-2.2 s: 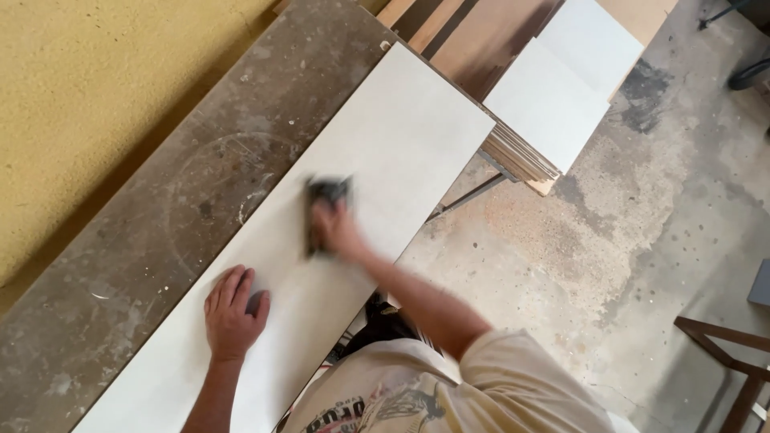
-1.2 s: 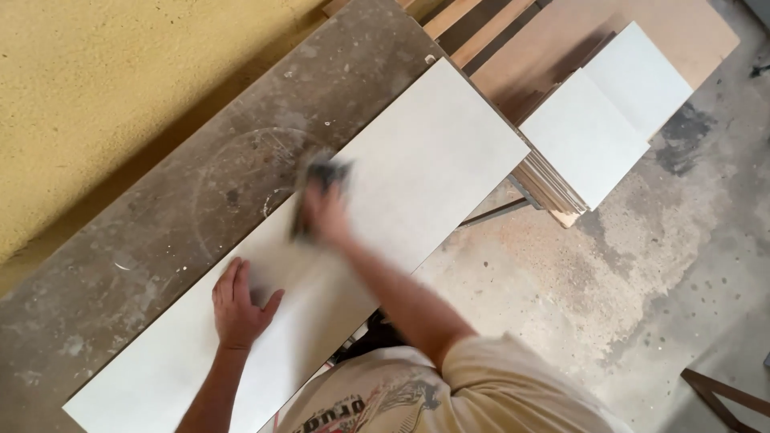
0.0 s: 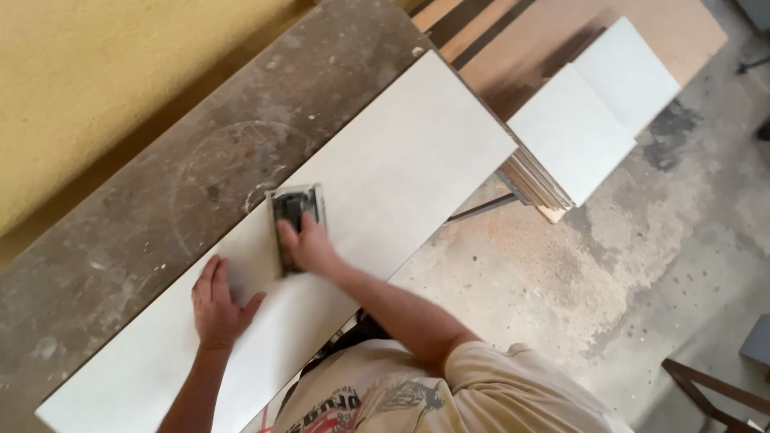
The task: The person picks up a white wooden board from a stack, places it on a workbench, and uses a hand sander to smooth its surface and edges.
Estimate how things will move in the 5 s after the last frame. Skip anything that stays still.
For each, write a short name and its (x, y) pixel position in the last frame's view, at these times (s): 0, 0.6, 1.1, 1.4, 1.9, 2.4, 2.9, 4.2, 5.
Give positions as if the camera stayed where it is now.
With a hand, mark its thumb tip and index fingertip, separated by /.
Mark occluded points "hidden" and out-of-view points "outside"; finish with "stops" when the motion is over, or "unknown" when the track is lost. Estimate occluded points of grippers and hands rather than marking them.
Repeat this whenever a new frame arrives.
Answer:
black hand sander: (300, 229) (343, 237) (357, 273) (492, 147) (463, 115) (423, 91) (407, 81) (416, 195) (346, 226)
right hand: (277, 226)/(294, 226) (356, 212)/(359, 215) (340, 269)/(345, 274) (506, 128)/(493, 138) (471, 87)/(456, 100) (433, 65)/(413, 84) (414, 52)/(402, 73) (408, 214)/(407, 202) (334, 214)/(341, 211)

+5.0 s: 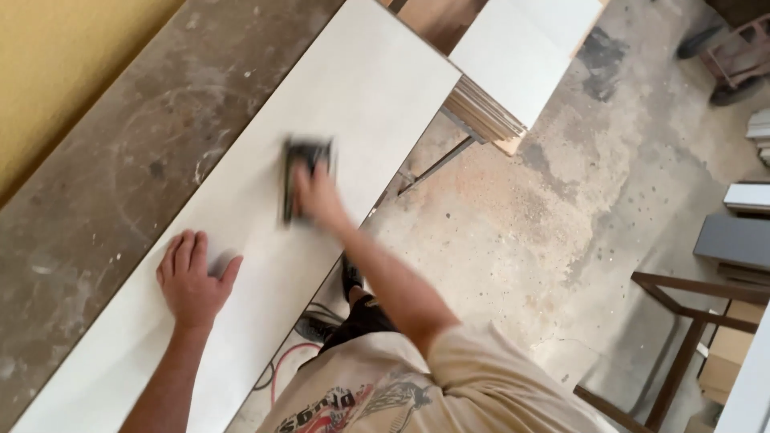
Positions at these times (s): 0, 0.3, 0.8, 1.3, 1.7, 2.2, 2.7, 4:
black hand sander: (308, 179) (439, 74) (416, 51) (365, 25) (385, 23) (360, 8) (349, 8) (394, 67)
right hand: (293, 167)/(300, 166) (452, 51)/(434, 68) (426, 22)/(415, 36) outside/(353, 13) outside/(380, 9) outside outside/(340, 6) (396, 41)/(395, 60)

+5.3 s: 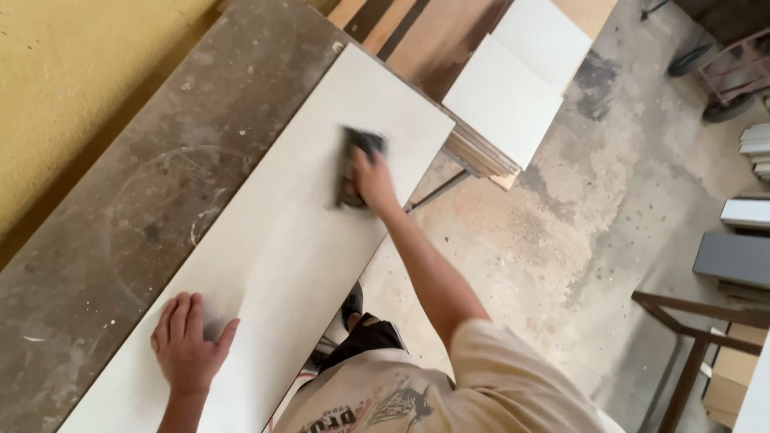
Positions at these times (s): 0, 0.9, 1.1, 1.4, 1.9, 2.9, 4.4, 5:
black hand sander: (360, 168) (334, 162) (418, 133) (343, 177) (386, 186) (420, 162) (375, 159) (325, 197)
right hand: (358, 150)/(356, 168) (327, 143)/(326, 171) (429, 112)/(419, 136) (343, 159)/(337, 171) (380, 179)/(385, 169) (432, 144)/(420, 159) (376, 141)/(371, 151) (314, 180)/(320, 202)

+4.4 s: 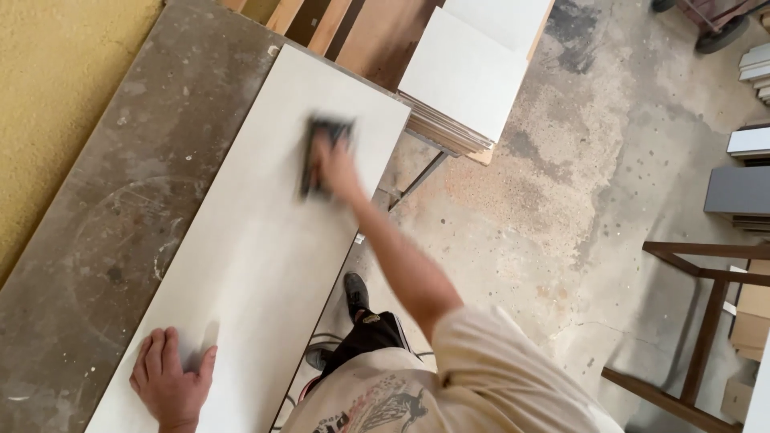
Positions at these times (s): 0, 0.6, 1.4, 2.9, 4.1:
black hand sander: (326, 158) (282, 205) (303, 79) (246, 153) (381, 114)
right hand: (323, 138)/(321, 150) (267, 190)/(278, 211) (299, 48)/(295, 70) (239, 139)/(251, 141) (384, 86)/(381, 101)

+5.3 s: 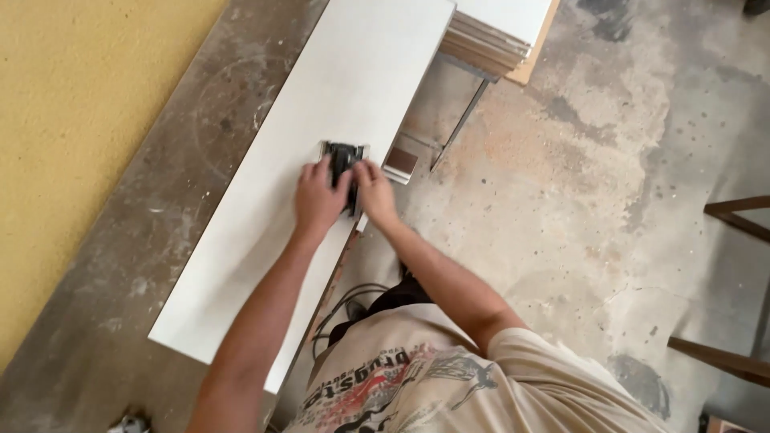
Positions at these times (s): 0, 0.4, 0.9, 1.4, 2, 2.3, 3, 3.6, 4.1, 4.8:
black hand sander: (342, 176) (314, 252) (399, 94) (311, 265) (331, 218) (269, 293) (273, 269) (349, 84) (253, 240) (218, 286)
left hand: (348, 173)/(327, 157) (322, 245)/(311, 223) (406, 74)/(398, 62) (312, 259)/(305, 240) (338, 209)/(330, 193) (271, 283)/(263, 267) (275, 263)/(268, 245) (352, 62)/(347, 50) (256, 227)/(249, 213) (219, 282)/(211, 263)
right hand: (356, 163)/(358, 161) (438, 224)/(432, 233) (461, 224)/(456, 231) (441, 227)/(436, 234) (437, 221)/(435, 227) (377, 220)/(380, 229) (373, 182)/(382, 199) (372, 178)/(378, 196) (372, 184)/(379, 199) (374, 185)/(381, 200)

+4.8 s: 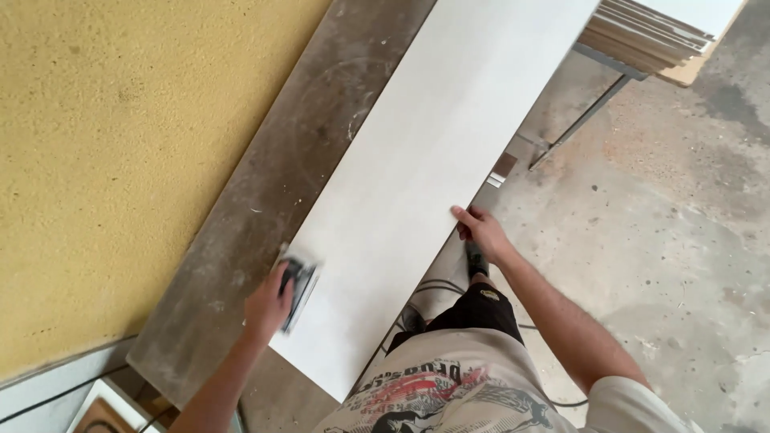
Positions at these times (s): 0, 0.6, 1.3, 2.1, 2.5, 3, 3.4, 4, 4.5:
black hand sander: (290, 287) (392, 104) (397, 78) (351, 169) (378, 147) (352, 203) (417, 135) (388, 229) (443, 158)
left hand: (291, 283)/(286, 264) (396, 89)/(392, 67) (404, 63)/(397, 49) (358, 157)/(351, 141) (381, 133)/(377, 113) (356, 192)/(352, 174) (426, 121)/(421, 105) (394, 221)/(389, 202) (451, 144)/(446, 123)
right hand: (453, 208)/(459, 224) (453, 207)/(458, 218) (451, 205)/(456, 218) (449, 206)/(453, 217) (450, 208)/(454, 220) (451, 205)/(455, 219) (450, 205)/(455, 225) (449, 209)/(452, 226) (518, 256)/(505, 269)

